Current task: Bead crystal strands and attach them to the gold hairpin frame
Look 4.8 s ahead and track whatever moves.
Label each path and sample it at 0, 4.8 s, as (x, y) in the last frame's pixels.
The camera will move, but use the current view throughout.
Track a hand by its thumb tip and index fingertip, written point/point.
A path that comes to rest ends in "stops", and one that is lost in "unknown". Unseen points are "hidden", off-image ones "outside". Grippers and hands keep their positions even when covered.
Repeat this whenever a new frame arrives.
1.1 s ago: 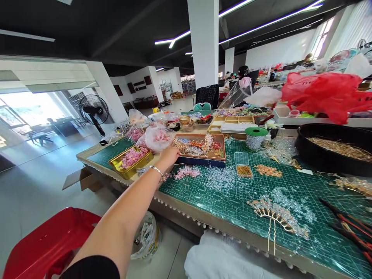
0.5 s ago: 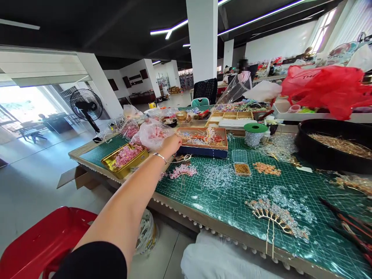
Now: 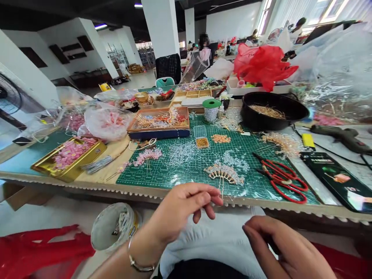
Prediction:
right hand: (245, 231)/(245, 231) outside

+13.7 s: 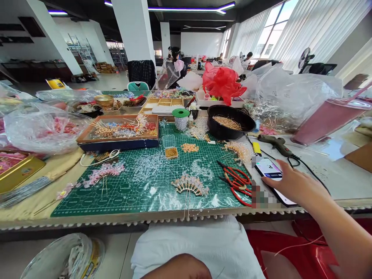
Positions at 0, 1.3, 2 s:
left hand: outside (216, 275)/(207, 278) outside
right hand: (265, 173)/(278, 163) (255, 204)/(253, 198) (255, 163)/(260, 153)

